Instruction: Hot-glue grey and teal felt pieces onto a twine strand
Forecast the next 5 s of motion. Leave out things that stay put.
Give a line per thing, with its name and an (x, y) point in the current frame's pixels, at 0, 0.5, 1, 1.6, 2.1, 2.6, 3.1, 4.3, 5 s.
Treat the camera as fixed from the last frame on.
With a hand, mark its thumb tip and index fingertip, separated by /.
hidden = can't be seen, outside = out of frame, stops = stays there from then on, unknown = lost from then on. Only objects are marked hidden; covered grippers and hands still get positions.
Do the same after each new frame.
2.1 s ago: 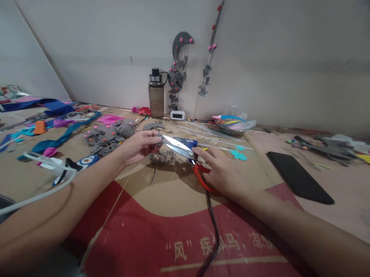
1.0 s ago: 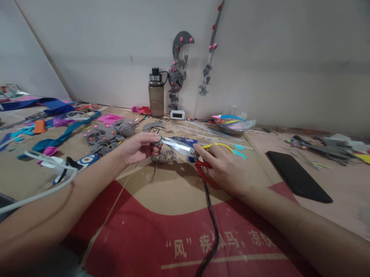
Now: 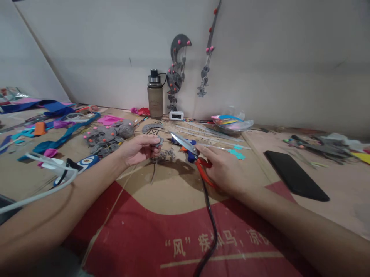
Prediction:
small grey felt piece: (158, 144) (158, 139) (159, 137) (160, 140) (160, 141) (160, 141) (161, 140) (159, 138) (159, 135)
left hand: (159, 141)/(156, 143) (163, 143)/(161, 141) (163, 142)/(163, 139) (162, 145)/(166, 140) (163, 146)/(166, 141) (164, 146)/(166, 143) (165, 145)/(166, 142) (163, 140)/(161, 142) (161, 137)/(161, 133)

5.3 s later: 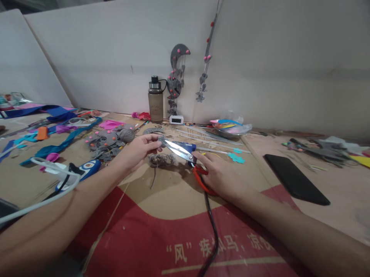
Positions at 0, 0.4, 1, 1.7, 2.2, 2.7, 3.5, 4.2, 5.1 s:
red-handled scissors: (193, 162) (192, 161) (194, 160) (192, 161) (192, 161) (192, 161) (184, 177) (173, 198) (172, 197)
small grey felt piece: (161, 141) (162, 141) (160, 138) (161, 141) (161, 138) (161, 139) (159, 136) (157, 134) (154, 136)
left hand: (163, 143)/(164, 141) (162, 141)/(165, 140) (158, 141)/(159, 138) (162, 144)/(163, 135) (162, 144)/(160, 132) (161, 143)/(160, 135) (159, 142)/(158, 132) (156, 138)/(156, 133) (151, 135)/(150, 138)

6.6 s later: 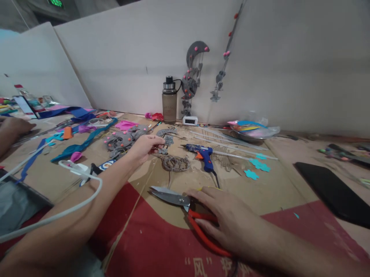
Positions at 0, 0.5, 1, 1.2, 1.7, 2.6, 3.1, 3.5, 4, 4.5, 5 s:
red-handled scissors: (188, 204) (209, 174) (203, 167) (197, 162) (200, 157) stops
small grey felt piece: (168, 141) (167, 140) (161, 130) (152, 123) (167, 135) (168, 139) stops
left hand: (166, 142)/(162, 144) (163, 141)/(161, 141) (157, 132)/(155, 130) (150, 127)/(148, 126) (164, 139)/(162, 138) (168, 142)/(167, 142) stops
right hand: (200, 219)/(186, 195) (212, 183)/(203, 168) (207, 177)/(202, 160) (201, 172)/(196, 156) (205, 165)/(201, 151) (204, 166)/(200, 154) (206, 167)/(201, 154) (206, 167)/(201, 154) (210, 167)/(201, 154) (206, 166)/(201, 154) (202, 167)/(200, 154)

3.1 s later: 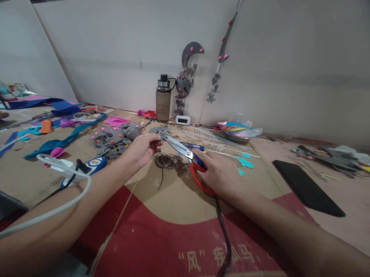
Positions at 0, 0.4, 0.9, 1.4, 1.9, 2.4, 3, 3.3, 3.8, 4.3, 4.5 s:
red-handled scissors: (191, 157) (191, 157) (192, 156) (191, 155) (191, 156) (190, 156) (191, 156) (192, 156) (192, 159) (179, 189) (178, 192)
small grey felt piece: (162, 135) (163, 134) (163, 135) (163, 134) (163, 134) (164, 136) (165, 137) (166, 137) (166, 138) (154, 133) (153, 133)
left hand: (160, 138)/(159, 138) (161, 138)/(159, 138) (161, 138)/(159, 138) (161, 138)/(160, 138) (162, 138)/(161, 138) (165, 139)/(163, 141) (165, 140)/(163, 141) (166, 140)/(163, 141) (166, 139)/(163, 140) (151, 133)/(147, 133) (149, 132)/(145, 131)
right hand: (198, 164)/(193, 151) (198, 164)/(194, 151) (202, 164)/(194, 152) (198, 164)/(194, 152) (195, 164)/(193, 152) (196, 164)/(193, 151) (198, 164)/(194, 151) (199, 166)/(194, 151) (197, 166)/(192, 154) (189, 195)/(177, 184) (189, 201)/(177, 189)

